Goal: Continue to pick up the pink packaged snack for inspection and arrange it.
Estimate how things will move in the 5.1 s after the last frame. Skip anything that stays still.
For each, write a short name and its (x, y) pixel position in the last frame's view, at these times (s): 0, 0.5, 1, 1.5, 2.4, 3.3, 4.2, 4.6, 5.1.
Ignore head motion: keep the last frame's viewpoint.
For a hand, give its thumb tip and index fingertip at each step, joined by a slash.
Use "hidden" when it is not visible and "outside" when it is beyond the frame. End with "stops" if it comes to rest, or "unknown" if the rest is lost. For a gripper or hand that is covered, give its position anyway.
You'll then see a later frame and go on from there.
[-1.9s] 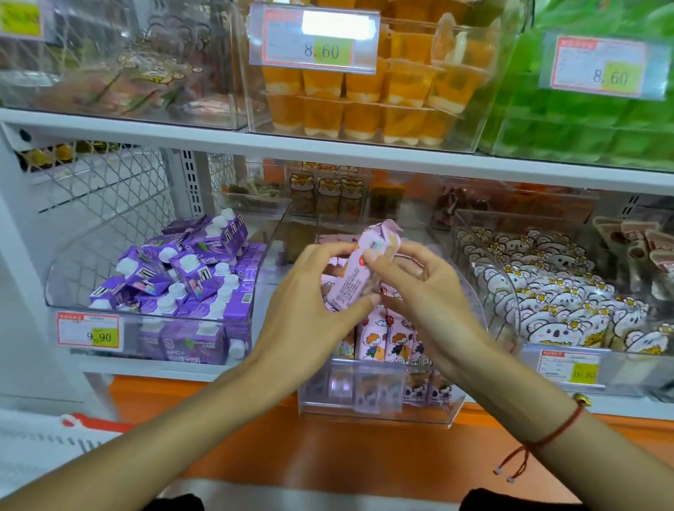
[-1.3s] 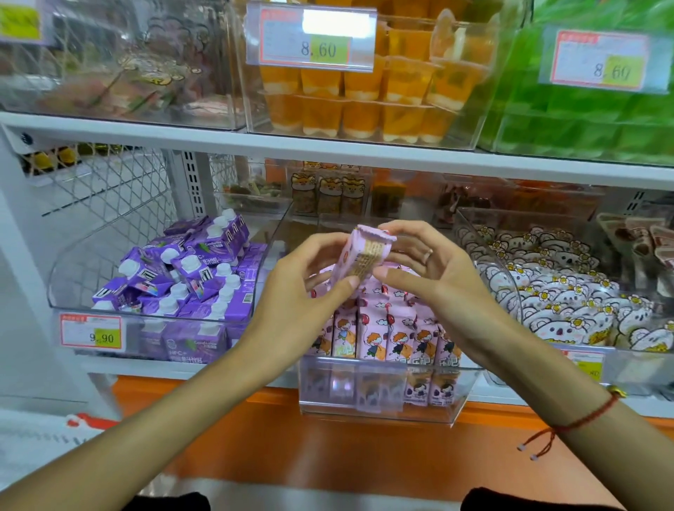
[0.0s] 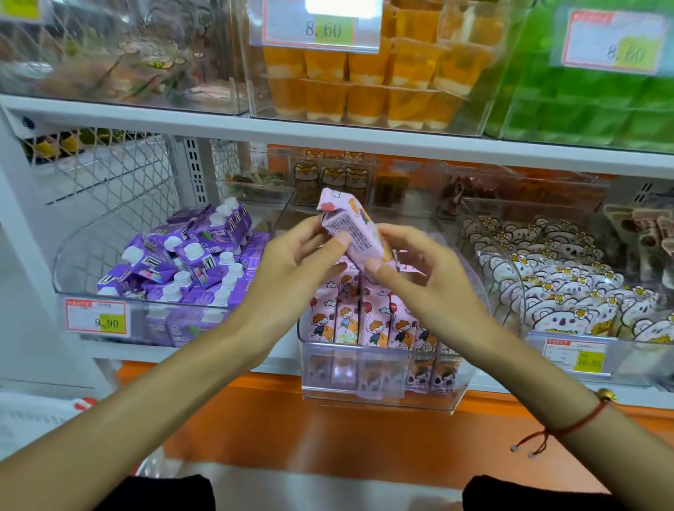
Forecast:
pink wrapped snack bar: (356, 232) (296, 215) (301, 232) (312, 231) (351, 264) hidden hidden hidden hidden
pink wrapped snack bar: hidden hidden hidden hidden hidden (339, 223) (370, 245) stops
left hand: (346, 239)/(358, 217) (297, 207)/(291, 200) (303, 214)/(292, 215) (308, 219)/(301, 213) (365, 265)/(367, 257) (340, 217)/(329, 193) (378, 282)/(367, 236) (375, 272)/(372, 231) (363, 265)/(368, 236)
right hand: (368, 260)/(364, 225) (347, 286)/(343, 269) (338, 319)/(358, 308) (337, 317)/(335, 304) (353, 318)/(346, 315) (372, 326)/(362, 287) (360, 256)/(357, 249) (373, 250)/(376, 235) (375, 258)/(376, 220)

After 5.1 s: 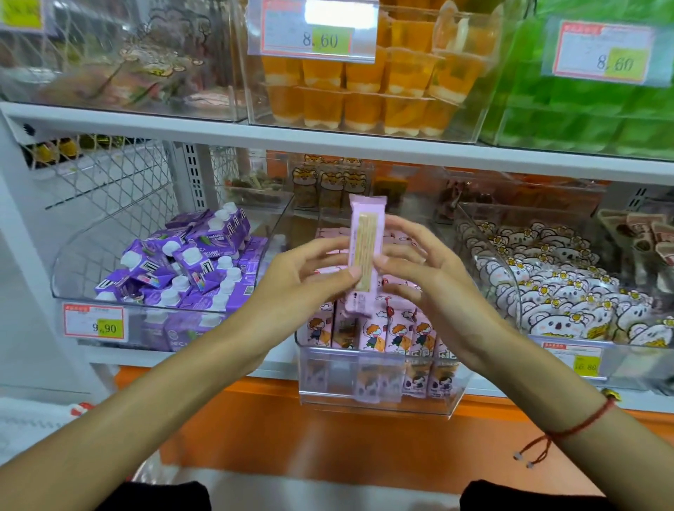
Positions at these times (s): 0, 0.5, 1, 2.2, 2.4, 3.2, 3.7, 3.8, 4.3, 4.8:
pink wrapped snack bar: (364, 254) (340, 222) (364, 244) (348, 293) hidden hidden hidden hidden hidden hidden
pink wrapped snack bar: hidden hidden hidden hidden hidden hidden hidden hidden (363, 205) (327, 230)
left hand: (360, 270)/(365, 241) (348, 247)/(338, 221) (357, 255)/(351, 210) (358, 313)/(363, 272) (339, 301)/(334, 241) (309, 268)/(308, 245) (355, 231)/(363, 222) (354, 234)/(358, 227) (356, 186)/(357, 189) (297, 186)/(300, 185)
right hand: (371, 263)/(373, 225) (358, 274)/(372, 221) (396, 245)/(367, 252) (367, 319)/(360, 288) (366, 282)/(358, 281) (354, 261)/(344, 259) (373, 337)/(363, 311) (379, 338)/(361, 312) (376, 335)/(359, 312) (400, 288)/(388, 283)

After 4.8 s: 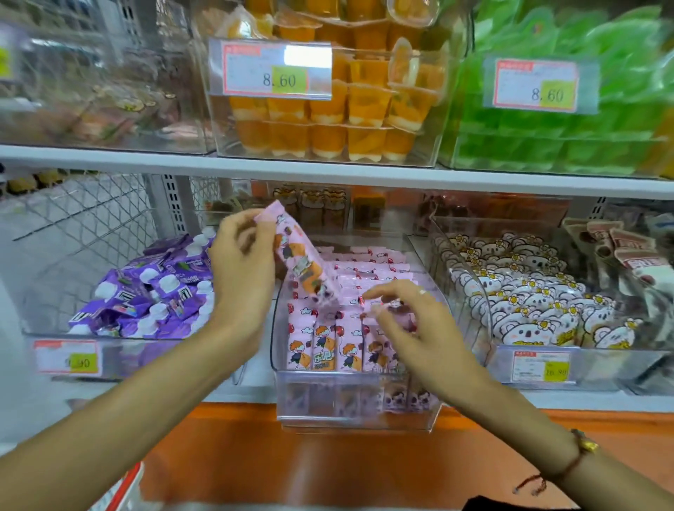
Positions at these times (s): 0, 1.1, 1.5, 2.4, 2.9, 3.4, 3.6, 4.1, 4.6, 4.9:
pink wrapped snack bar: (298, 254) (330, 284) (323, 287) (336, 276) (337, 269) (349, 265) (326, 277) (340, 280) (350, 260) (316, 223)
left hand: (267, 213)/(269, 212) (321, 277)/(302, 260) (313, 280)/(304, 263) (336, 291)/(328, 240) (311, 258)/(308, 242) (304, 252)/(307, 253) (300, 256)/(287, 253) (313, 272)/(283, 231) (319, 264)/(320, 226) (315, 219)/(293, 210)
right hand: (371, 307)/(359, 303) (328, 319)/(329, 291) (338, 307)/(336, 284) (347, 307)/(347, 264) (364, 291)/(345, 270) (388, 274)/(361, 263) (359, 317)/(351, 282) (385, 288)/(371, 273) (386, 248)/(363, 260) (348, 319)/(346, 288)

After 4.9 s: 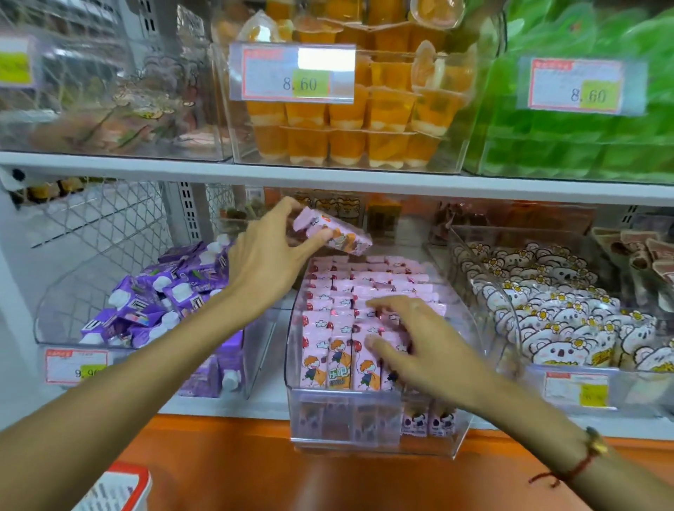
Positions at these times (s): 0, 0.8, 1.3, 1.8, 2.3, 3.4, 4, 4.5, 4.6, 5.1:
pink wrapped snack bar: (334, 232) (356, 243) hidden hidden hidden hidden hidden hidden hidden hidden
pink wrapped snack bar: hidden hidden hidden (359, 247) (336, 271) (380, 295) (372, 298) (367, 280) stops
left hand: (333, 228)/(309, 218) (358, 241)/(347, 222) (366, 261)/(364, 255) (364, 225)/(359, 229) (310, 238)/(315, 242) (382, 328)/(387, 284) (390, 328)/(371, 287) (372, 305)/(370, 264) (358, 302)/(368, 257) (358, 289)/(356, 253)
right hand: (366, 334)/(364, 300) (361, 348)/(352, 312) (365, 343)/(352, 311) (374, 353)/(357, 332) (370, 314)/(380, 308) (389, 297)/(380, 278) (385, 297)/(383, 287) (381, 296)/(385, 258) (378, 302)/(382, 269) (401, 294)/(379, 275)

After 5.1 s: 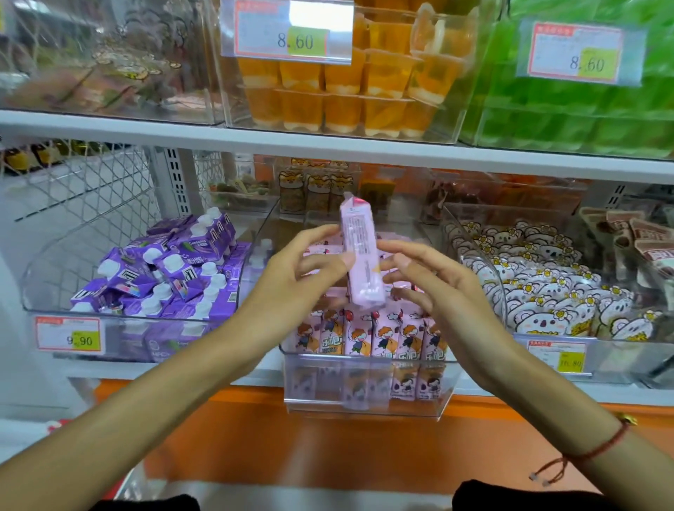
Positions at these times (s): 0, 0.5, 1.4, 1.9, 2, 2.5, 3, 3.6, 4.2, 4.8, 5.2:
pink wrapped snack bar: (361, 251) (355, 257) (355, 244) (348, 212) (346, 214) (352, 217) (353, 240) hidden hidden hidden hidden
pink wrapped snack bar: hidden hidden hidden hidden hidden hidden hidden (334, 218) (373, 278) (373, 271) (372, 263)
left hand: (353, 257)/(350, 223) (349, 260)/(349, 251) (342, 243)/(336, 210) (350, 217)/(340, 188) (350, 217)/(342, 188) (355, 217)/(348, 202) (357, 245)/(353, 244) (313, 187)/(312, 188) (340, 253)/(339, 234) (363, 278)/(364, 260) (388, 289)/(372, 246)
right hand: (395, 262)/(373, 244) (377, 275)/(367, 253) (383, 258)/(378, 238) (358, 306)/(355, 281) (358, 305)/(355, 282) (361, 312)/(350, 287) (369, 319)/(358, 299) (369, 316)/(357, 295) (366, 277)/(361, 275) (386, 265)/(368, 251) (383, 265)/(387, 250)

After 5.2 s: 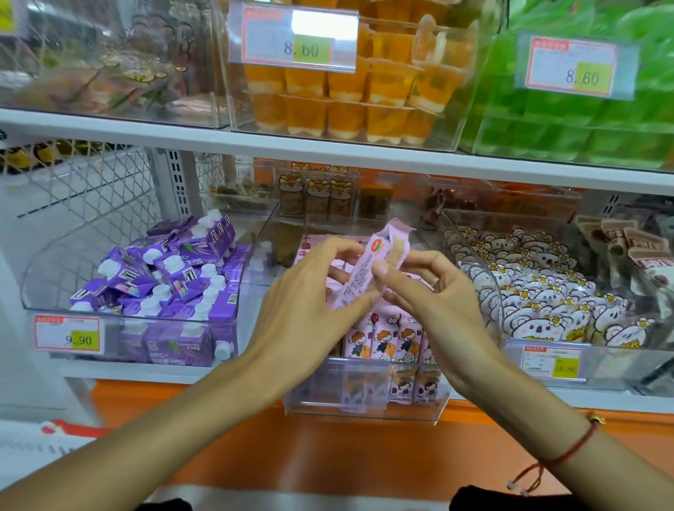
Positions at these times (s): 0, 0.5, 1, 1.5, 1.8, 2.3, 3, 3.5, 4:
pink wrapped snack bar: (372, 267) (361, 261) (351, 256) (348, 253) (354, 247) (358, 266) (327, 218) (340, 230) hidden
left hand: (387, 292)/(372, 250) (371, 279)/(364, 245) (347, 253)/(343, 232) (342, 250)/(340, 233) (350, 256)/(343, 230) (346, 292)/(346, 250) (329, 225)/(317, 202) (348, 231)/(338, 205) (352, 252)/(355, 246)
right hand: (383, 268)/(386, 254) (366, 282)/(379, 252) (372, 271)/(359, 249) (361, 292)/(363, 249) (379, 293)/(372, 246) (385, 285)/(384, 251) (350, 260)/(362, 258) (347, 273)/(350, 267) (350, 306)/(344, 271)

